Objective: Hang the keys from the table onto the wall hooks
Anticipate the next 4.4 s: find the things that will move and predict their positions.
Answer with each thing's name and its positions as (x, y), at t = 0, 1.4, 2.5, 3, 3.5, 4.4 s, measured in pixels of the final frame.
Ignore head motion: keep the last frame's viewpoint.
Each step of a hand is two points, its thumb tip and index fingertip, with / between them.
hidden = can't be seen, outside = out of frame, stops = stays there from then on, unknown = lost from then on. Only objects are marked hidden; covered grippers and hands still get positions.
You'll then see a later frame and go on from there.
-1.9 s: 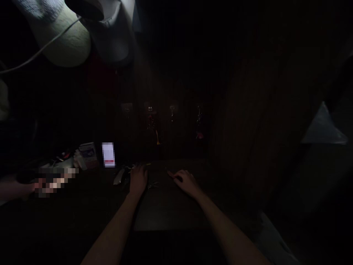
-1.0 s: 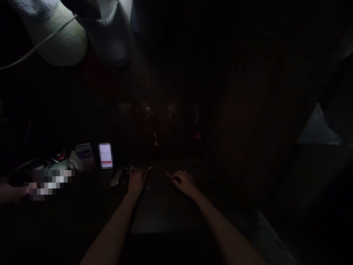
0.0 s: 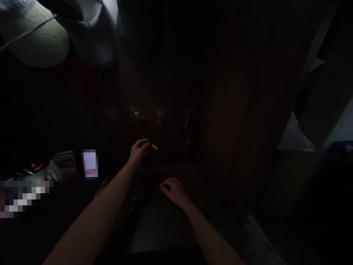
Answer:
key with green tag: (153, 147) (159, 126) stops
left hand: (150, 143)/(148, 141) (159, 120)/(159, 120) (130, 187)/(134, 185) (135, 195)/(135, 194) (125, 186)/(126, 187) (137, 198)/(135, 199)
right hand: (162, 187)/(161, 188) (161, 184)/(161, 187) (163, 185)/(161, 187) (163, 181)/(161, 184) (165, 180)/(162, 183) (167, 178)/(165, 181)

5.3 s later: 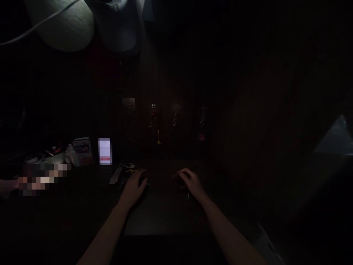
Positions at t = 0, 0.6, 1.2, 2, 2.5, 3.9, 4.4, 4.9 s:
key on red cord: (178, 175) (159, 179) (149, 178) (152, 130) (154, 115) (152, 122) stops
keys on yellow cord loop: (134, 170) (134, 170) (134, 170) (134, 170) (134, 170) (134, 170) (135, 170) (139, 176)
left hand: (145, 179)/(147, 171) (150, 185)/(151, 183) (146, 179)/(148, 181) (143, 175)/(146, 179) (143, 175)/(146, 179) (121, 171)/(123, 168) (134, 176)/(133, 166) (140, 176)/(140, 177)
right hand: (180, 173)/(178, 175) (160, 175)/(158, 178) (152, 180)/(148, 176) (154, 128)/(153, 130) (155, 112)/(154, 112) (168, 170)/(165, 167) (176, 180)/(172, 180) (177, 178)/(172, 179)

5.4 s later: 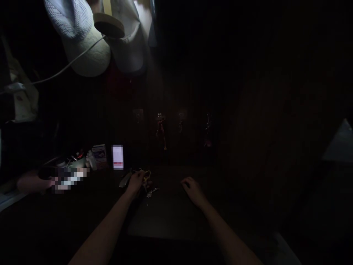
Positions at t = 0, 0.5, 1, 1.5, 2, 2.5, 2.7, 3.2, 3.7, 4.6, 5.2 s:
keys on yellow cord loop: (147, 179) (152, 175) (157, 155) (155, 128) (157, 124) (158, 126) stops
left hand: (145, 171)/(147, 173) (152, 175)/(154, 169) (159, 155)/(159, 154) (157, 125)/(158, 129) (157, 121)/(155, 118) (157, 128)/(156, 127) (158, 129)/(156, 130) (158, 140)/(156, 138) (142, 167)/(143, 165) (148, 187)/(151, 183) (135, 187)/(141, 181)

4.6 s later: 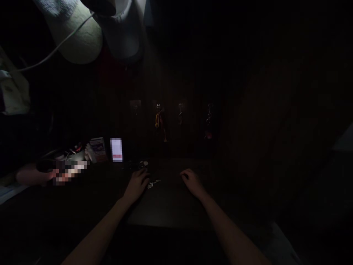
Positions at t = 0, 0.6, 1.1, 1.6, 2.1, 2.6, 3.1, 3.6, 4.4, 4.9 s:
small key on dark ring: hidden hidden hidden hidden hidden (165, 174) (173, 176) (170, 175) (166, 174) (166, 173)
left hand: (147, 178)/(150, 175) (134, 179)/(140, 173) (148, 172)/(149, 172) (156, 177)/(162, 170) (155, 176)/(163, 169) (155, 177)/(161, 169) (155, 176)/(160, 172) (166, 179)/(167, 171) (159, 175)/(161, 172) (159, 175)/(162, 173)
right hand: (183, 176)/(179, 176) (183, 176)/(179, 176) (183, 176)/(179, 176) (183, 176)/(179, 176) (178, 172)/(175, 169) (167, 170)/(166, 170) (177, 173)/(176, 175) (171, 171)/(171, 173) (171, 171)/(168, 172) (170, 171)/(169, 170)

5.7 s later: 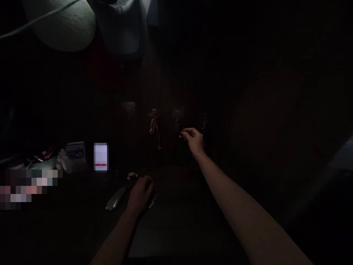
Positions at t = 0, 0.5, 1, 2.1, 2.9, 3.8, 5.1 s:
small key on dark ring: (181, 135) (180, 123) (177, 126) stops
key with black fob: hidden hidden hidden (145, 187) (147, 190) (157, 189) (161, 188)
left hand: (152, 184)/(153, 183) (151, 184)/(153, 183) (152, 184)/(153, 183) (141, 175)/(142, 174) (145, 185)/(147, 184) (153, 182)/(152, 184) (158, 186)/(157, 184)
right hand: (183, 132)/(183, 131) (181, 119)/(181, 118) (181, 123)/(178, 120) (177, 183)/(173, 179) (175, 186)/(170, 185) (160, 195)/(158, 190) (167, 184)/(164, 183)

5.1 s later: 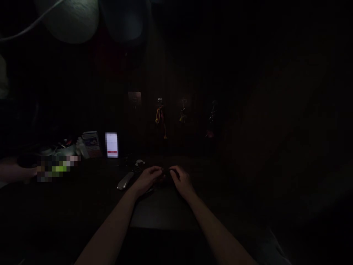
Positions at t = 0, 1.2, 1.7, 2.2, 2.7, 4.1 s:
key with black fob: (166, 174) (183, 149) (186, 117) (183, 116) stops
left hand: (163, 172)/(163, 171) (152, 165)/(153, 165) (152, 164)/(153, 165) (152, 164)/(154, 165) (152, 164)/(153, 165) (146, 169)/(148, 168)
right hand: (172, 171)/(168, 170) (186, 145)/(185, 149) (188, 108)/(187, 112) (184, 111)/(183, 115) (182, 124)/(184, 130) (179, 174)/(177, 176)

